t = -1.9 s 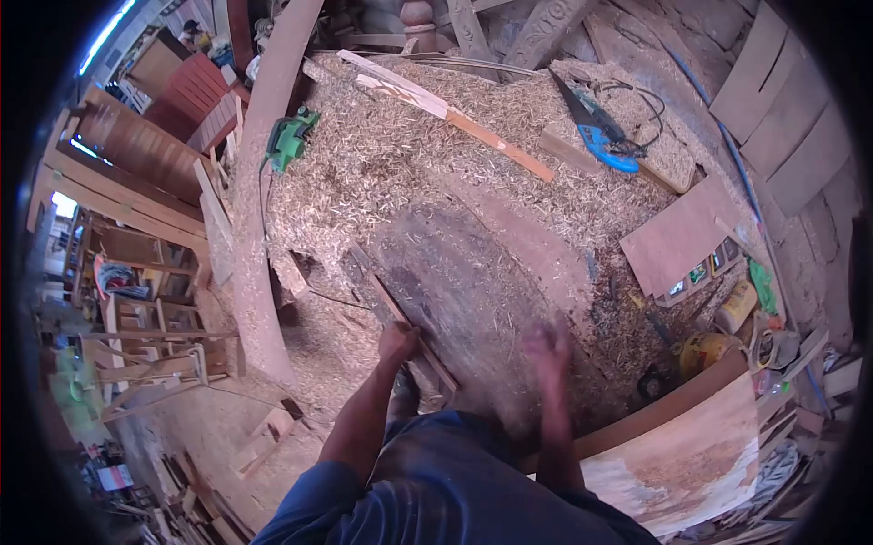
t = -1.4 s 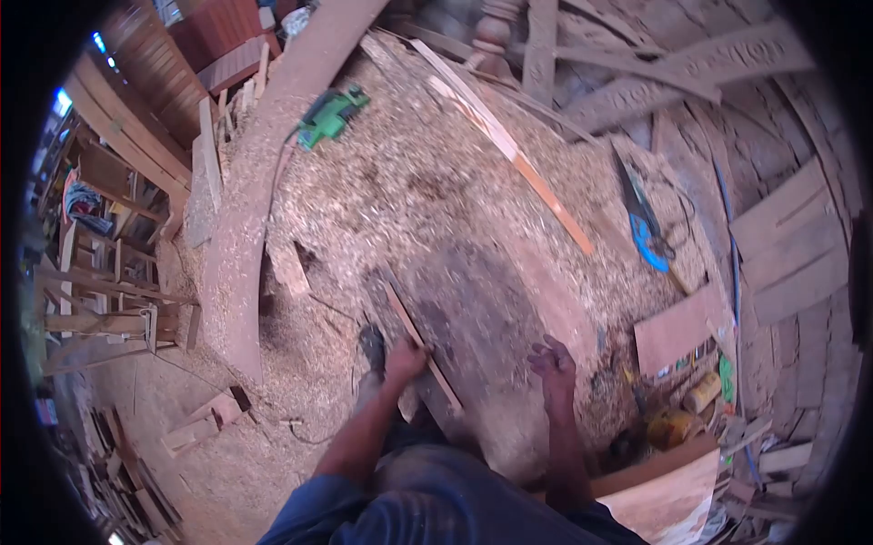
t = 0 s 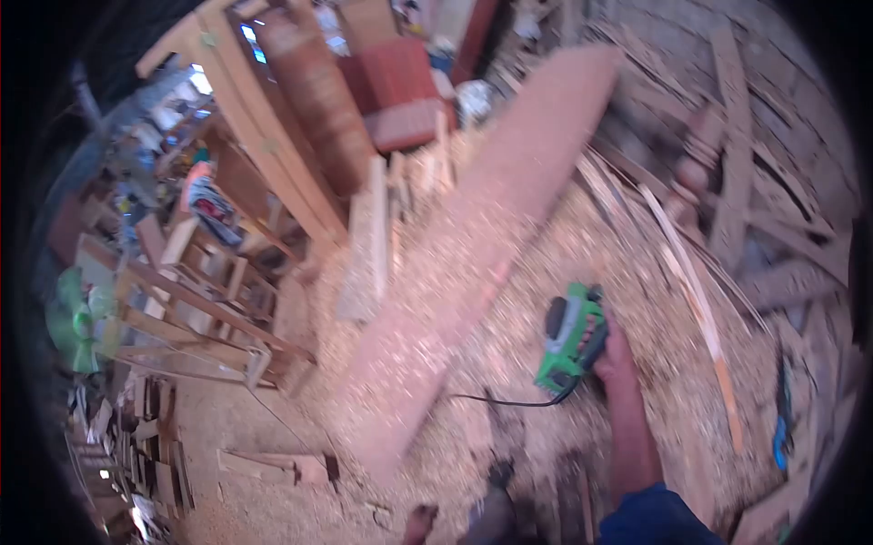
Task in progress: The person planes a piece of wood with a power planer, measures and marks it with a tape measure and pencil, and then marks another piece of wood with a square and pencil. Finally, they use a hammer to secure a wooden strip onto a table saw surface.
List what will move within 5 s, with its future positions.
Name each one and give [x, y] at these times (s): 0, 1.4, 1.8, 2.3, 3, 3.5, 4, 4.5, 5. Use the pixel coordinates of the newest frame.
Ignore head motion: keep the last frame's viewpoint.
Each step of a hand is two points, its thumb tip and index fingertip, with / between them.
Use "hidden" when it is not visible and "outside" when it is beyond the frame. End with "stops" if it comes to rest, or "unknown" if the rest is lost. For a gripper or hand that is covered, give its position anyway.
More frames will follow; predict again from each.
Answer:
green electric planer: [573, 338] outside outside outside [607, 516] [611, 534] outside outside outside
short thin wooden strip: [585, 507] outside [590, 540] [602, 534] outside [605, 498] outside outside outside
left hand: [435, 506]/[432, 510] [594, 486]/[559, 474] [591, 475]/[561, 453] [593, 478]/[559, 455] [573, 476]/[561, 458] [578, 470]/[563, 453] [596, 514]/[582, 497] [598, 508]/[592, 489] [599, 507]/[591, 486]
right hand: [608, 303]/[592, 317] outside outside outside [604, 526]/[613, 524] [606, 544]/[616, 536] outside outside outside

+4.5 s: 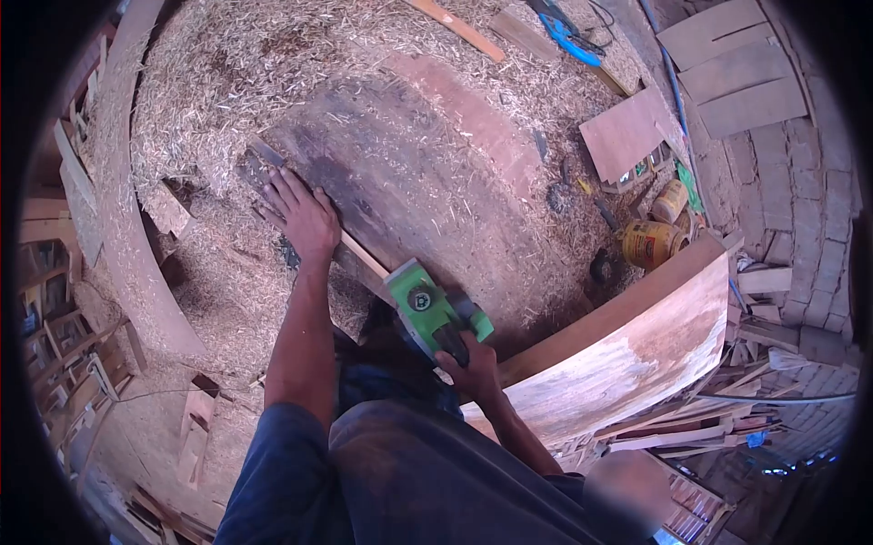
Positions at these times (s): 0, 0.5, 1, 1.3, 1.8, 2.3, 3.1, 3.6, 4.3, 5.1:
green electric planer: [434, 313] [408, 288] [327, 209] [267, 167] [263, 160] [225, 125] [480, 341] [456, 348] [443, 332] [349, 222]
short thin wooden strip: [357, 249] [347, 241] [274, 172] [311, 206] [363, 251] [342, 218] [310, 194] [343, 223] [354, 246] [292, 177]
left hand: [318, 187]/[283, 169] [315, 185]/[281, 168] [257, 168]/[265, 162] [233, 218]/[231, 206] [385, 252]/[390, 228] [400, 269]/[401, 247] [315, 189]/[276, 176] [336, 200]/[298, 186] [334, 195]/[293, 179] [279, 188]/[260, 173]
right hand: [436, 355]/[454, 337] [411, 328]/[428, 313] [326, 235]/[350, 230] [261, 177]/[292, 171] [264, 168]/[283, 163] [216, 118]/[240, 115] [505, 333]/[497, 347] [454, 375]/[465, 361] [438, 367]/[453, 353] [347, 254]/[368, 244]

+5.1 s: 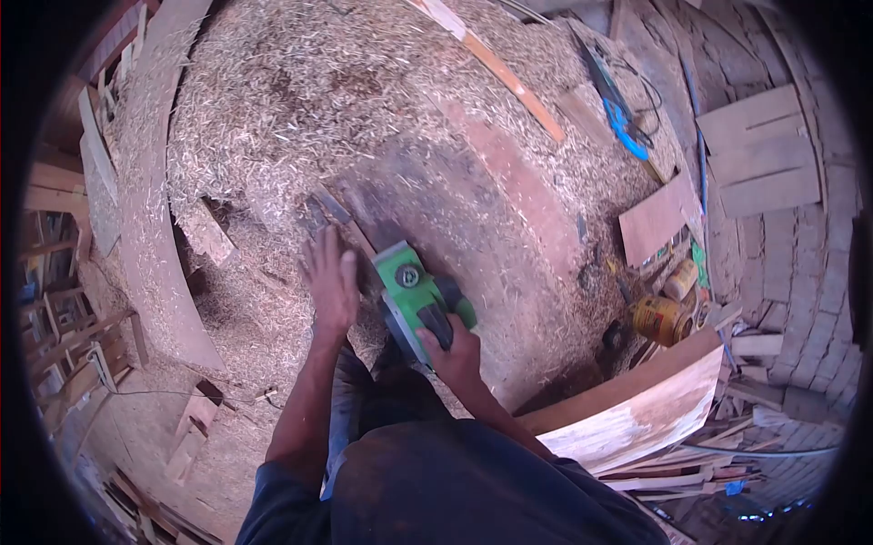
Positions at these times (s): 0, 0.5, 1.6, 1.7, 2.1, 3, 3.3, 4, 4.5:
green electric planer: [420, 300] [375, 232] [474, 377] [468, 367] [424, 307] [471, 376] [454, 351] [345, 209] [471, 377]
short thin wooden strip: [363, 243] [363, 243] [424, 316] [421, 313] [365, 248] [403, 294] [392, 281] [411, 310] [404, 295]
left hand: [351, 254]/[326, 229] [322, 286]/[294, 268] [415, 276]/[376, 252] [416, 276]/[374, 251] [343, 281]/[329, 258] [380, 246]/[351, 240] [373, 241]/[327, 236] [300, 242]/[329, 238] [372, 244]/[339, 233]
right hand: [419, 331]/[435, 322] [376, 244]/[393, 234] [472, 412]/[485, 398] [469, 402]/[483, 390] [425, 338]/[441, 328] [477, 411]/[490, 396] [458, 387]/[473, 372] [329, 205]/[358, 200] [474, 412]/[486, 395]

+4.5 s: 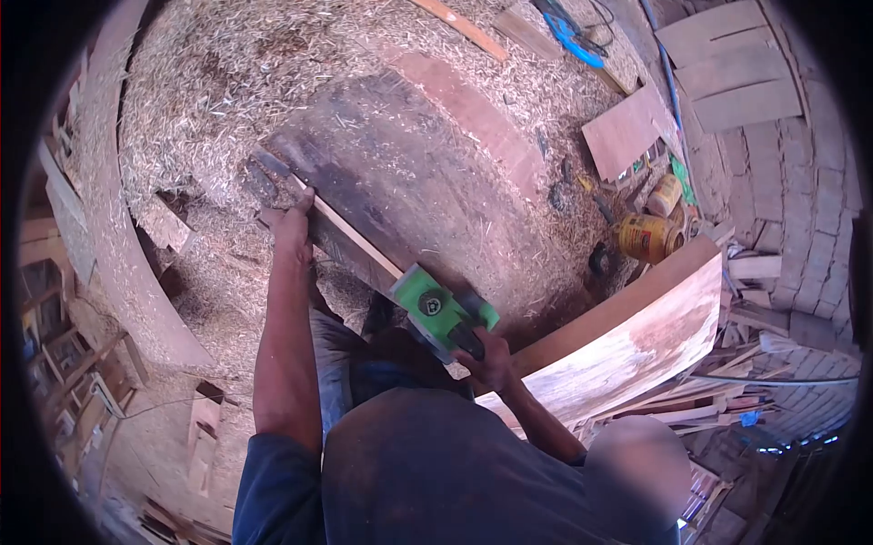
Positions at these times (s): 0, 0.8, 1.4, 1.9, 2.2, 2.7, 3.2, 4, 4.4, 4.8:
green electric planer: [442, 315] [299, 178] [475, 324] [472, 322] [443, 301] [391, 242] [284, 163] [417, 264] [316, 184] [306, 142]
short thin wooden strip: [356, 237] [363, 243] [369, 248] [401, 260] [393, 251] [307, 192] [361, 250] [337, 210] [331, 209] [326, 208]
left hand: [315, 191]/[284, 191] [248, 202]/[284, 193] [355, 213]/[309, 206] [353, 197]/[311, 185] [358, 196]/[312, 183] [307, 201]/[282, 192] [260, 227]/[240, 233] [301, 177]/[252, 202] [245, 189]/[274, 172] [252, 190]/[278, 179]
right hand: [451, 353]/[463, 333] [273, 190]/[306, 174] [484, 331]/[491, 321] [475, 357]/[490, 339] [452, 341]/[468, 321] [391, 274]/[411, 258] [257, 167]/[291, 149] [423, 299]/[441, 277] [299, 198]/[335, 181] [297, 109]/[325, 114]

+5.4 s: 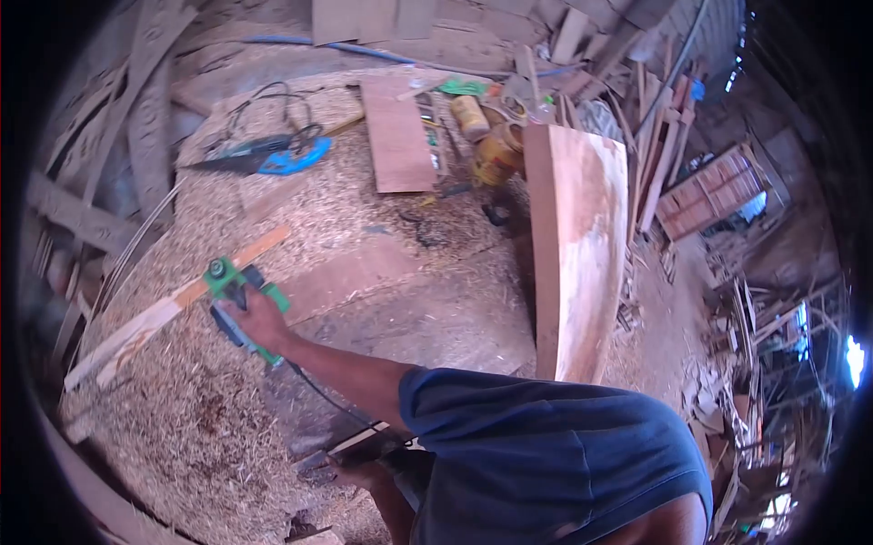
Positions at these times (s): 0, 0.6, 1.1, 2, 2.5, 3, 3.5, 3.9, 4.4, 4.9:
short thin wooden strip: [357, 437] [399, 415] [409, 410] [434, 325] [422, 328] [422, 328] [423, 326] [414, 336] [415, 335] [408, 339]
black tape measure with green blade: [498, 211] [498, 211] [498, 211] [498, 211] [487, 328] [485, 366] [397, 358] [379, 359] [374, 368] [375, 369]
left hand: [327, 457]/[326, 450] [373, 449]/[369, 449] [404, 408]/[398, 415] [428, 339]/[428, 318] [461, 330]/[451, 328] [504, 354]/[478, 350] [404, 357]/[389, 340] [388, 362]/[375, 352] stops
right hand: [221, 305]/[240, 289] [437, 252]/[435, 245] [496, 241]/[493, 229] [487, 207]/[506, 200] [489, 307]/[478, 316] [492, 353]/[486, 357] [459, 296]/[456, 296] [451, 299]/[451, 296] [495, 256]/[487, 249] [658, 199]/[647, 184]

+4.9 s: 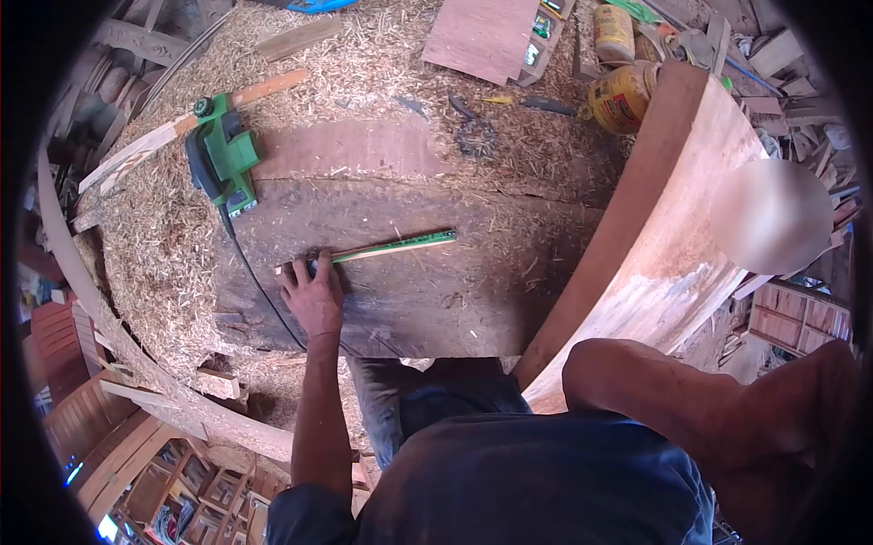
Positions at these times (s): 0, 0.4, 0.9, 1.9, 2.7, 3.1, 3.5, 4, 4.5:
black tape measure with green blade: [312, 267] [317, 260] [325, 254] [324, 255] [317, 264] stops
yellow pencil: [553, 8] [553, 8] [553, 8] [500, 241] [427, 273] stops

